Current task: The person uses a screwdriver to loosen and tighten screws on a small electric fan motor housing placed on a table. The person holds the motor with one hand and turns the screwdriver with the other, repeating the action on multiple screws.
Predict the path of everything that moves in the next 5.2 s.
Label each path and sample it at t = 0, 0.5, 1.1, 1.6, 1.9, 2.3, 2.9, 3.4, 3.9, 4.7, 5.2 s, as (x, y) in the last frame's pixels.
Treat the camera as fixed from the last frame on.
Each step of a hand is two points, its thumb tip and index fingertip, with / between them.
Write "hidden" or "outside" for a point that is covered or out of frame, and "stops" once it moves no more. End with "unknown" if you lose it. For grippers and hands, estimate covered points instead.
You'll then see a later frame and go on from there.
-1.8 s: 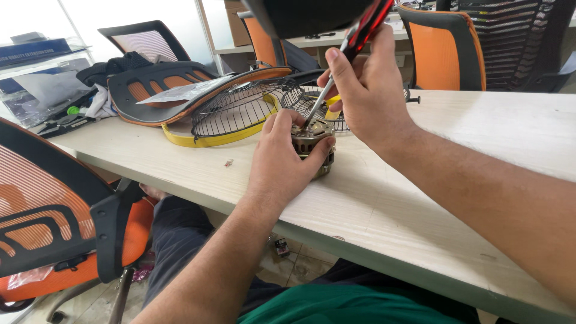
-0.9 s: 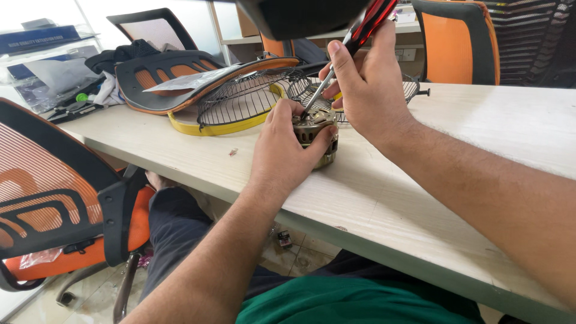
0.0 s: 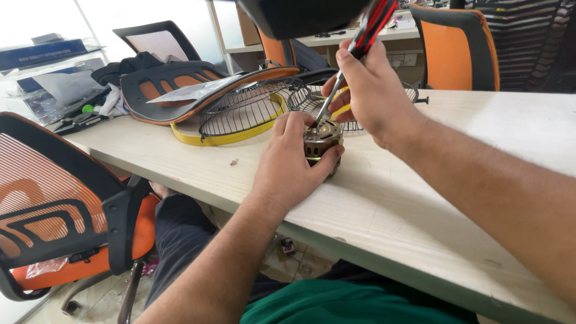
small metal fan motor: (322, 144) (316, 137) (310, 134) (320, 135) (326, 139) (310, 128) (302, 124) (301, 124) (296, 123) (290, 128) (291, 129)
red and black screwdriver: (355, 54) (372, 62) (375, 85) (372, 72) (370, 98) (366, 101) (358, 105) (358, 107) (356, 109) (344, 99) (343, 104)
left hand: (339, 151)/(309, 121) (328, 156)/(309, 112) (319, 147)/(305, 113) (325, 153)/(322, 113) (327, 156)/(327, 120) (331, 138)/(298, 91) (316, 136)/(286, 108) (317, 140)/(286, 111) (312, 131)/(282, 111) (294, 114)/(268, 107) (297, 118)/(273, 109)
right hand: (346, 52)/(344, 51) (345, 68)/(356, 66) (376, 66)/(367, 88) (363, 70)/(359, 79) (360, 90)/(358, 98) (360, 87)/(361, 99) (355, 102)/(361, 101) (359, 103)/(362, 104) (351, 102)/(357, 105) (341, 93)/(347, 99) (332, 112)/(335, 111)

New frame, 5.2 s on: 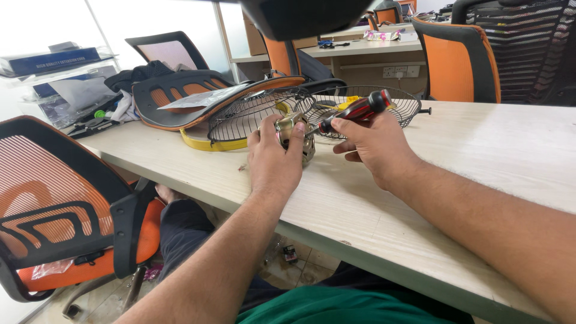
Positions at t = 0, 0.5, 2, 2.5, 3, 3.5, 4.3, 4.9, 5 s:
red and black screwdriver: (347, 113) (348, 116) (361, 114) (354, 116) (368, 112) (351, 118) (349, 121) (343, 120) (343, 118)
left hand: (301, 127)/(278, 117) (303, 130)/(279, 118) (309, 137)/(282, 119) (308, 142)/(280, 117) (309, 139)/(281, 116) (307, 140)/(280, 119) (301, 130)/(277, 117) (294, 126)/(273, 116) (292, 124)/(273, 118)
right hand: (335, 121)/(339, 120) (338, 114)/(339, 119) (361, 103)/(367, 110) (339, 122)/(349, 117) (365, 103)/(384, 104) (343, 120)/(352, 118) (341, 115)/(344, 122) (338, 122)/(338, 122) (332, 127)/(332, 128)

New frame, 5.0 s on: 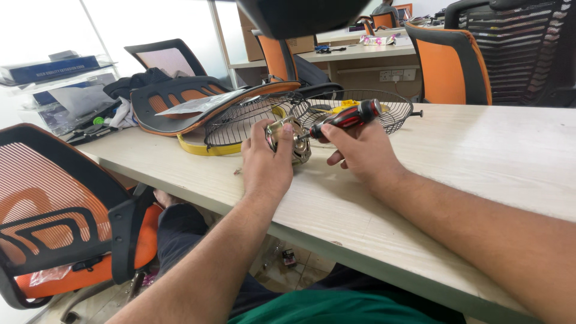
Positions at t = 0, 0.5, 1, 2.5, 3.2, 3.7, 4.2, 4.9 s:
red and black screwdriver: (337, 121) (350, 125) (334, 118) (336, 151) (333, 150) (331, 150) (328, 152) (330, 158)
left hand: (288, 128)/(269, 122) (297, 130)/(276, 126) (285, 127)/(265, 124) (302, 141)/(266, 124) (298, 140)/(257, 125) (297, 140)/(254, 124) (293, 140)/(249, 133) (296, 144)/(249, 127)
right hand: (327, 131)/(327, 132) (323, 127)/(328, 139) (335, 123)/(343, 109) (354, 159)/(351, 143) (344, 144)/(347, 146) (339, 157)/(349, 146) (341, 147)/(350, 148) (330, 175)/(342, 147)

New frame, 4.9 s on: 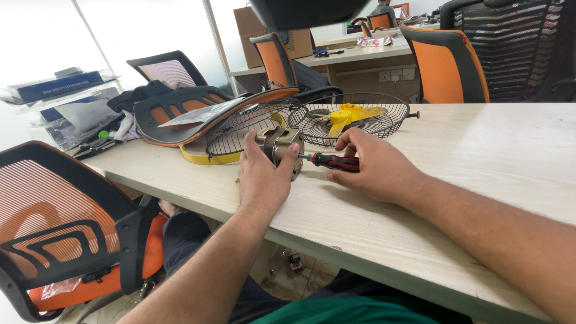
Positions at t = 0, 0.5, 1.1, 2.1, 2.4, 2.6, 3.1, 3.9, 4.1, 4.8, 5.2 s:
small metal fan motor: (281, 148) (280, 149) (281, 148) (283, 148) (283, 149) (281, 149) (280, 150) (302, 149) (302, 150) (308, 150) (307, 149)
red and black screwdriver: (330, 161) (324, 156) (327, 157) (328, 155) (330, 157) (329, 155) (354, 134) (392, 107) (374, 120) (381, 112) (377, 108)
left hand: (296, 149)/(250, 134) (292, 144)/(248, 130) (293, 145)/(250, 129) (295, 145)/(263, 131) (296, 155)/(264, 134) (293, 153)/(262, 135) (291, 158)/(263, 136) (308, 172)/(298, 132) (306, 173)/(297, 129) (310, 176)/(305, 132) (313, 172)/(303, 129)
right hand: (331, 179)/(342, 150) (335, 158)/(350, 153) (336, 158)/(347, 160) (339, 154)/(348, 152) (330, 167)/(342, 147) (338, 170)/(343, 146) (370, 116)/(384, 113) (437, 77)/(442, 85) (408, 92)/(414, 100) (422, 74)/(424, 86) (421, 75)/(421, 90)

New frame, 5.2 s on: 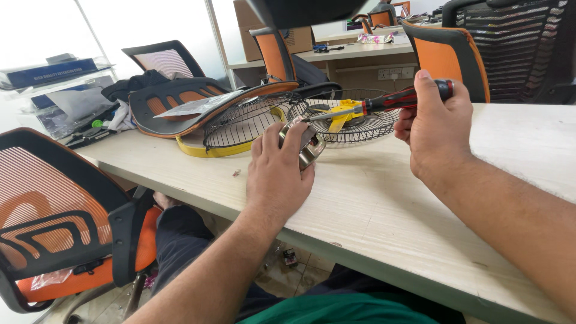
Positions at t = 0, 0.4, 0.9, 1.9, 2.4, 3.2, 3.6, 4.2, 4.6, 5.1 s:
small metal fan motor: (306, 144) (306, 144) (302, 143) (300, 142) (294, 147) (290, 143) (288, 145) (304, 148) stops
red and black screwdriver: (378, 104) (381, 103) (375, 108) (377, 115) (363, 123) (358, 127) (354, 126) (370, 121) (365, 117) (361, 115)
left hand: (311, 168)/(302, 124) (317, 154)/(301, 126) (316, 155)/(300, 126) (317, 165)/(311, 140) (311, 160)/(295, 132) (299, 159)/(283, 131) (296, 162)/(275, 131) (311, 165)/(293, 133) (308, 165)/(293, 131) (312, 170)/(295, 129)
right hand: (423, 72)/(423, 88) (429, 67)/(428, 84) (418, 79)/(418, 91) (406, 92)/(418, 87) (386, 105)/(397, 100) (374, 107)/(387, 106) (364, 113)/(384, 99) (372, 105)/(395, 97) (365, 118)/(390, 87) (361, 116)/(372, 89)

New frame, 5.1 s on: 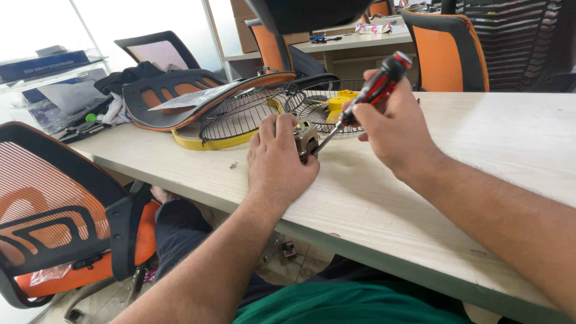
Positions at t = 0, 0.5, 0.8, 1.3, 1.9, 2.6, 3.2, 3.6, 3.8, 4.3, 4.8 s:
small metal fan motor: (305, 141) (307, 143) (307, 141) (309, 141) (315, 142) (314, 142) (317, 142) (316, 141) (314, 142) stops
red and black screwdriver: (359, 105) (367, 110) (373, 118) (373, 114) (376, 113) (376, 118) (377, 113) (376, 113) (374, 117) stops
left hand: (310, 162)/(293, 120) (315, 164)/(296, 125) (316, 164)/(297, 124) (318, 165)/(299, 125) (318, 165)/(305, 126) (322, 164)/(305, 126) (323, 163)/(309, 126) (324, 161)/(307, 123) (321, 163)/(306, 125) (318, 163)/(303, 124) (319, 165)/(305, 129)
right hand: (359, 106)/(371, 79) (366, 110)/(378, 96) (372, 111)/(382, 109) (371, 108)/(379, 103) (372, 110)/(380, 100) (372, 116)/(379, 107) (366, 114)/(375, 103) (364, 111)/(376, 102) (363, 110)/(374, 106) (362, 115)/(377, 108) (370, 122)/(372, 107)

